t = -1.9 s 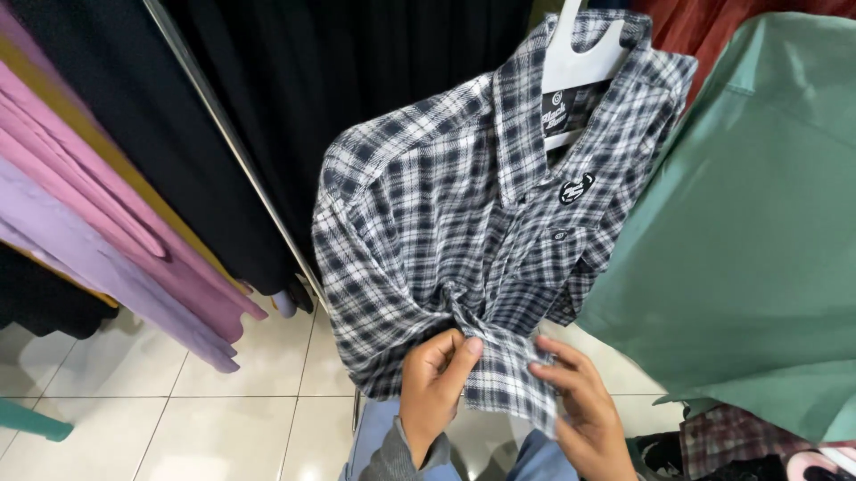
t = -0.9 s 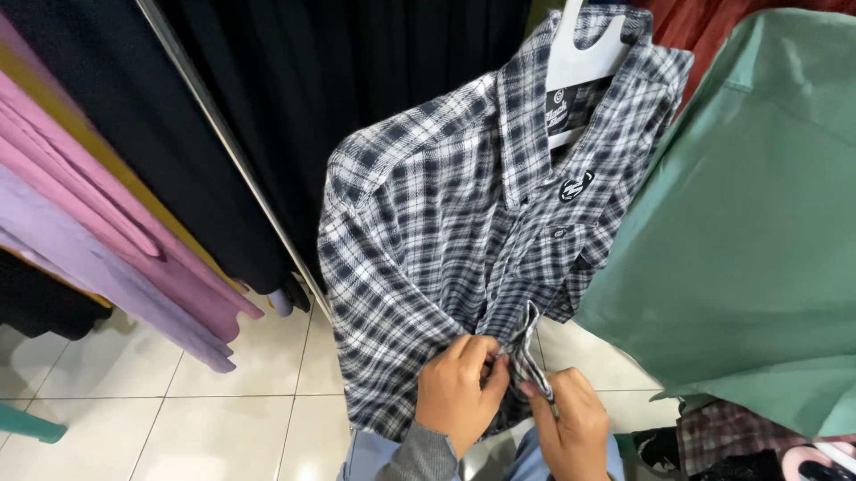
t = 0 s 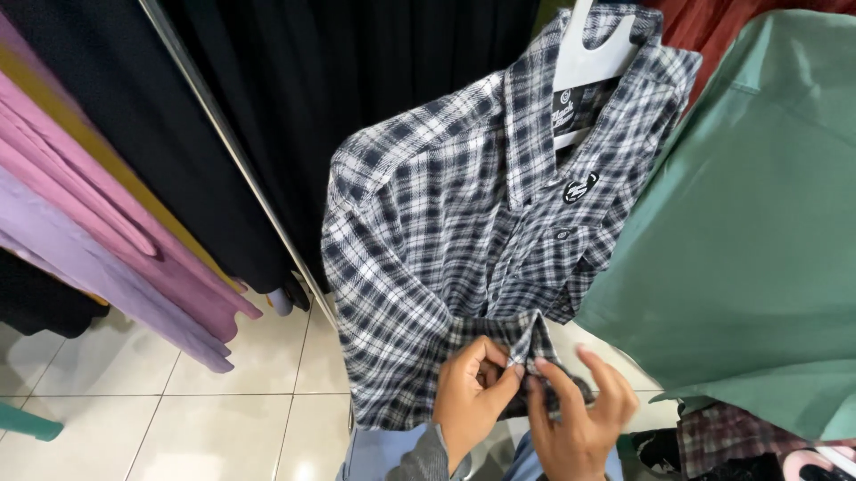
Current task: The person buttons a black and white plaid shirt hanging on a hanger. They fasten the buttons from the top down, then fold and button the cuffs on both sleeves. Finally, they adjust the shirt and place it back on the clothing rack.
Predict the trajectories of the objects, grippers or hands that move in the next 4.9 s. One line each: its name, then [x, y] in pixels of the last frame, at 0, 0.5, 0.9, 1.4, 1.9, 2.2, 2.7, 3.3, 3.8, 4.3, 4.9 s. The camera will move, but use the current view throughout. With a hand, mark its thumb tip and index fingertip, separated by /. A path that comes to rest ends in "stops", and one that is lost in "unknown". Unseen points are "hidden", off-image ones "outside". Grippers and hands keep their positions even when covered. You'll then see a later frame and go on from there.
black and white plaid shirt on a white hanger: [495, 234] [496, 235] [495, 236] [495, 236] [494, 236] [494, 236] [494, 238] [498, 238] [479, 246] stops
left hand: [519, 373]/[505, 375] [505, 359]/[494, 366] [517, 367]/[513, 369] [524, 375]/[521, 374] [532, 386]/[536, 379] [527, 379]/[531, 365] [533, 389]/[539, 373] [530, 400]/[515, 316] [528, 386]/[517, 377] [508, 358]/[494, 348] [524, 374]/[523, 341]
right hand: [536, 381]/[541, 364] [536, 384]/[546, 371] [540, 385]/[556, 355] [541, 384]/[541, 369] [546, 389]/[556, 376] [539, 401]/[539, 375] [553, 382]/[545, 360] [552, 409]/[555, 396] [537, 386]/[537, 363] [555, 348]/[547, 334] [590, 306]/[602, 283]

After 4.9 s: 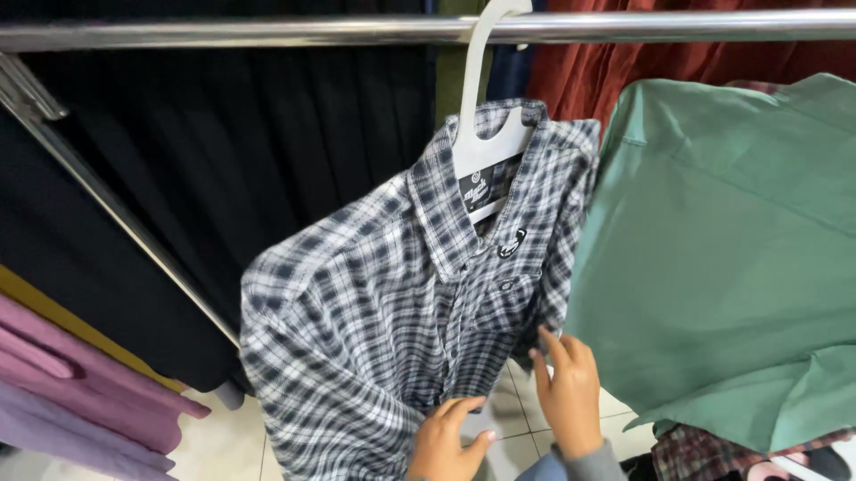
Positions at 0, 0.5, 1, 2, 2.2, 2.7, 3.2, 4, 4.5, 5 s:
black and white plaid shirt on a white hanger: [421, 310] [427, 301] [444, 297] [438, 304] stops
left hand: [487, 438]/[482, 402] [496, 425]/[499, 408] [442, 400]/[443, 364] [478, 454]/[495, 456] [487, 460]/[493, 469] [500, 468]/[504, 455] [499, 471]/[504, 454] [500, 471]/[488, 471] [483, 459]/[488, 454] [486, 469]/[492, 458]
right hand: [536, 356]/[543, 332] [535, 406]/[561, 362] outside/[530, 470] [492, 467]/[511, 430] [511, 452]/[522, 442] [526, 443]/[531, 434] [542, 444]/[532, 437] [534, 448]/[536, 434] [516, 463]/[509, 436] [510, 471]/[507, 440]

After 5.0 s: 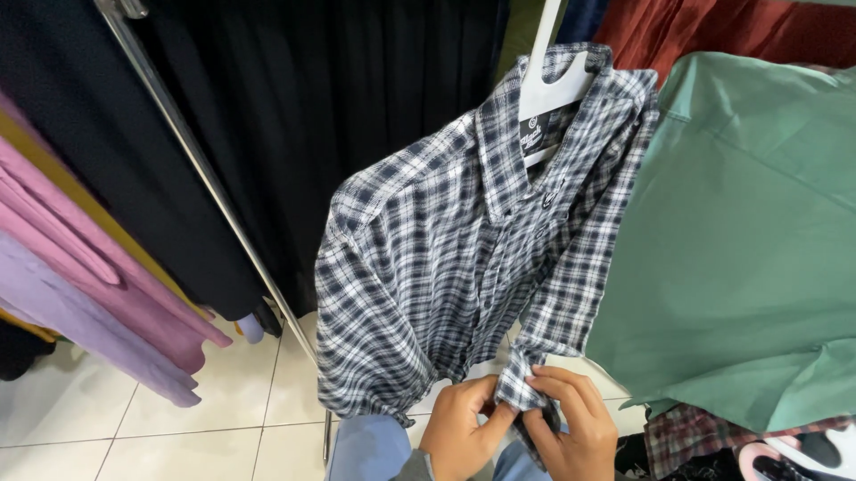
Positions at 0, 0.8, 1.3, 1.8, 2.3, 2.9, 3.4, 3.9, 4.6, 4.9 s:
black and white plaid shirt on a white hanger: [476, 254] [477, 253] [479, 254] [473, 253] [475, 260] [494, 253] [492, 243] [564, 249] [801, 218] [850, 221]
left hand: [510, 409]/[515, 400] [509, 425]/[515, 404] [500, 419]/[509, 390] [502, 408]/[502, 384] [509, 375]/[506, 370] [445, 172]/[448, 49] [429, 114]/[384, 125] [530, 313]/[634, 144] outside outside
right hand: [530, 415]/[531, 386] [539, 423]/[534, 396] [526, 409]/[516, 392] [513, 410]/[506, 398] [503, 361]/[510, 369] [645, 94]/[696, 41] [615, 95]/[664, 89] [620, 104]/[656, 60] outside outside

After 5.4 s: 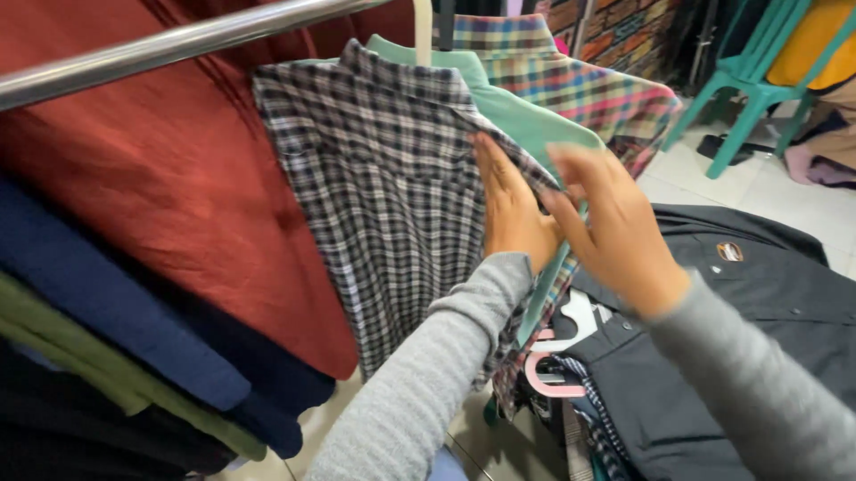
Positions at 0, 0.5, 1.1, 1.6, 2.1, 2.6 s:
black and white plaid shirt on a white hanger: [401, 220] [426, 215] [428, 212] [426, 218] stops
dark gray button shirt on a white hanger: [756, 327] [756, 327] [753, 332] [764, 334] [801, 344] outside
left hand: [576, 199]/[486, 141] [544, 339]/[558, 276] [508, 310]/[536, 273] [510, 312]/[527, 278] [656, 457]/[633, 366] [704, 446]/[701, 405]
right hand: [548, 198]/[555, 153] [574, 363]/[576, 320] [611, 365]/[620, 347] [572, 352]/[577, 344] [657, 359]/[651, 340] [682, 369]/[671, 335]

